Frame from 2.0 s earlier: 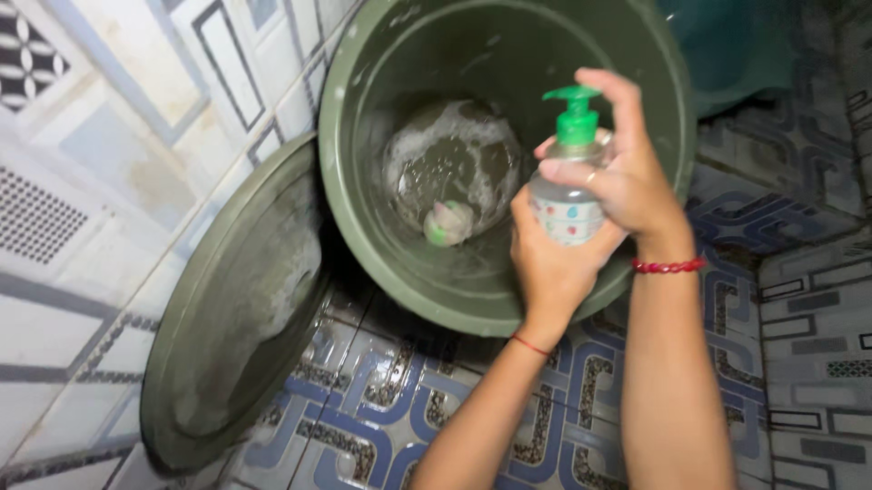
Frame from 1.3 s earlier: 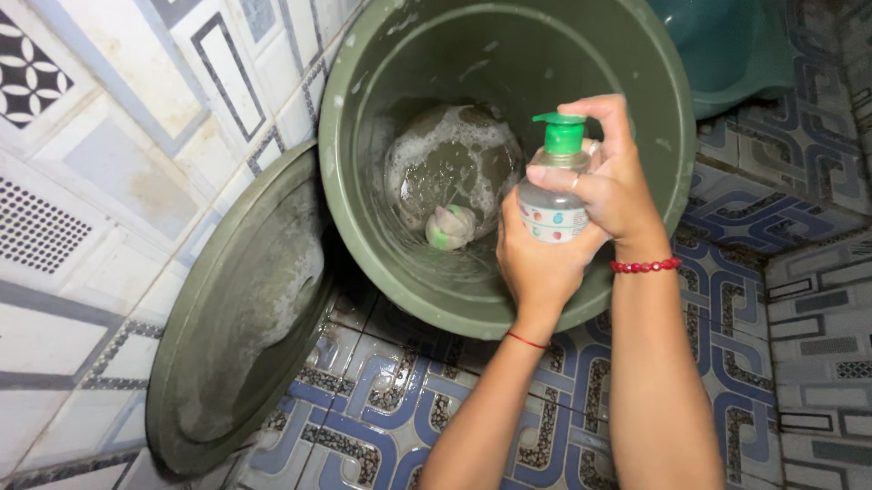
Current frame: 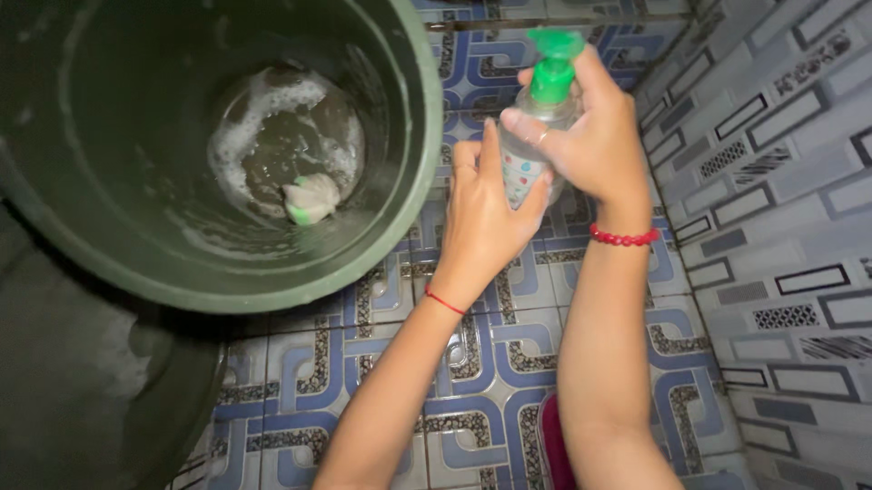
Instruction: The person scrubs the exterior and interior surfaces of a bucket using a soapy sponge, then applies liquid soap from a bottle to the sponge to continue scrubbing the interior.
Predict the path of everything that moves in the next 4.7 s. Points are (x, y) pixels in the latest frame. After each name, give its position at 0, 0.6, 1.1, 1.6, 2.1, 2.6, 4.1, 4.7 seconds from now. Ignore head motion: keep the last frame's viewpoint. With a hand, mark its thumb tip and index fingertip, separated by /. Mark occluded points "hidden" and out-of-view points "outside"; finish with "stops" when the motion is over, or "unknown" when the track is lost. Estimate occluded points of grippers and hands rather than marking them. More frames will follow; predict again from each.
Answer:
clear soap bottle with green pump: (535, 139) (502, 203) (500, 211) (501, 199) (501, 199) (501, 199) hidden hidden
green and white soapy sponge: (311, 199) (311, 199) (311, 199) (311, 199) (311, 199) hidden (294, 222) (265, 141)
left hand: (545, 184)/(483, 122) (497, 230)/(469, 192) (492, 228)/(476, 195) (495, 209)/(498, 200) (501, 178)/(505, 163) (313, 155)/(314, 129) (16, 71)/outside (11, 80)/outside
right hand: (505, 121)/(536, 48) (490, 190)/(511, 164) (490, 191)/(514, 171) (508, 178)/(541, 158) (512, 124)/(515, 110) (312, 116)/(307, 102) (320, 232)/(281, 222) (272, 157)/(253, 127)

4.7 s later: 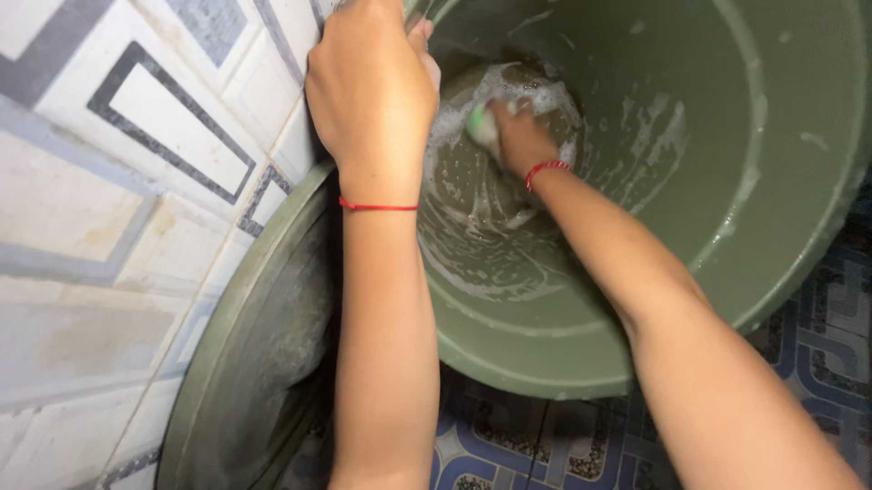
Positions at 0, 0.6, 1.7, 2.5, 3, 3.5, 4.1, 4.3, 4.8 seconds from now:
green and white soapy sponge: (488, 125) (443, 138) (456, 97) (477, 156) (452, 158) (468, 96) (496, 206) (504, 203) (458, 138)
left hand: (418, 23)/(392, 24) (403, 32)/outside (408, 22)/outside (408, 20)/outside (406, 23)/outside (410, 20)/outside (412, 22)/outside (410, 19)/outside (410, 22)/outside
right hand: (494, 146)/(490, 109) (447, 150)/(442, 133) (465, 119)/(451, 99) (487, 179)/(475, 154) (456, 163)/(452, 161) (463, 106)/(461, 99) (496, 213)/(482, 205) (510, 207)/(503, 204) (454, 141)/(454, 139)

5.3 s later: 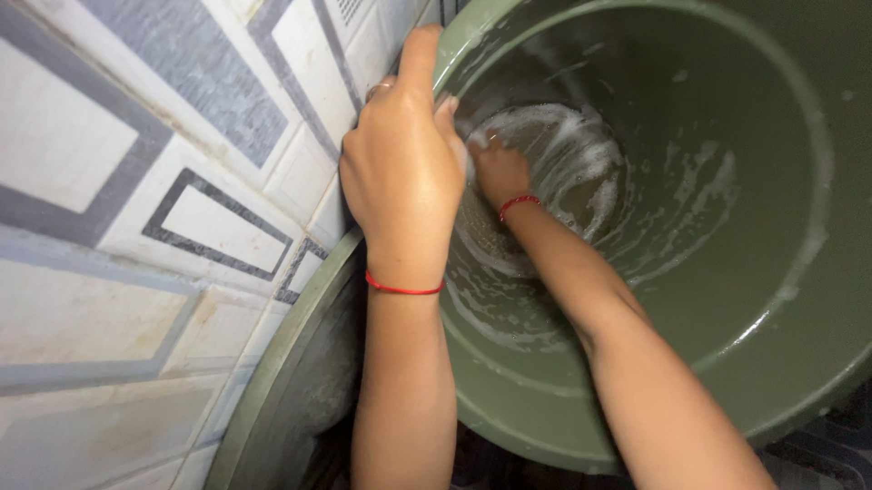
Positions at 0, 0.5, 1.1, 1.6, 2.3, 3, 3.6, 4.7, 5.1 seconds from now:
green and white soapy sponge: (486, 147) (513, 254) (477, 203) (546, 138) (533, 248) (473, 220) (548, 133) (474, 171) (557, 99)
left hand: (444, 102)/(426, 28) (463, 101)/(451, 21) (466, 101)/(456, 24) (465, 104)/(458, 24) (456, 106)/(445, 17) (451, 108)/(436, 23) (451, 112)/(429, 25) (457, 109)/(440, 23) (446, 115)/(431, 25)
right hand: (484, 162)/(476, 146) (507, 249)/(500, 252) (480, 228)/(468, 228) (530, 149)/(539, 139) (547, 263)/(538, 242) (494, 227)/(486, 195) (554, 151)/(543, 135) (468, 172)/(460, 156) (581, 90)/(563, 76)

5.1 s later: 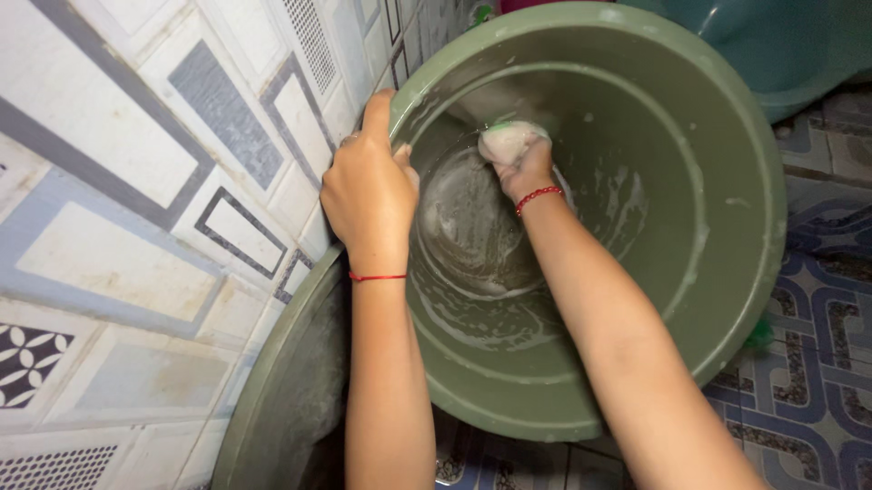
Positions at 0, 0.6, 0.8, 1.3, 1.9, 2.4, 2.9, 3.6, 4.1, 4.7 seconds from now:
green and white soapy sponge: (510, 142) (467, 154) (444, 185) (464, 282) (573, 242) (553, 142) (501, 128) (599, 149) (613, 199) (560, 273)
right hand: (528, 133)/(512, 123) (469, 158)/(465, 142) (436, 180)/(428, 175) (453, 283)/(444, 275) (557, 259)/(556, 246) (544, 167)/(513, 140) (498, 161)/(468, 155) (567, 174)/(561, 158) (577, 222)/(579, 208) (547, 293)/(538, 270)

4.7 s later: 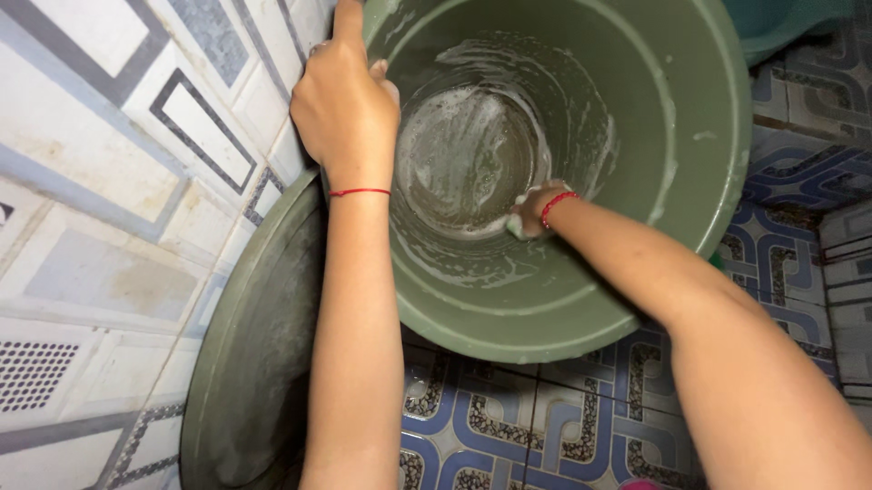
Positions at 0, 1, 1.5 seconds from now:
green and white soapy sponge: (533, 212) (437, 237) (409, 216)
right hand: (520, 231)/(512, 211) (430, 242)/(418, 211) (395, 208)/(386, 172)

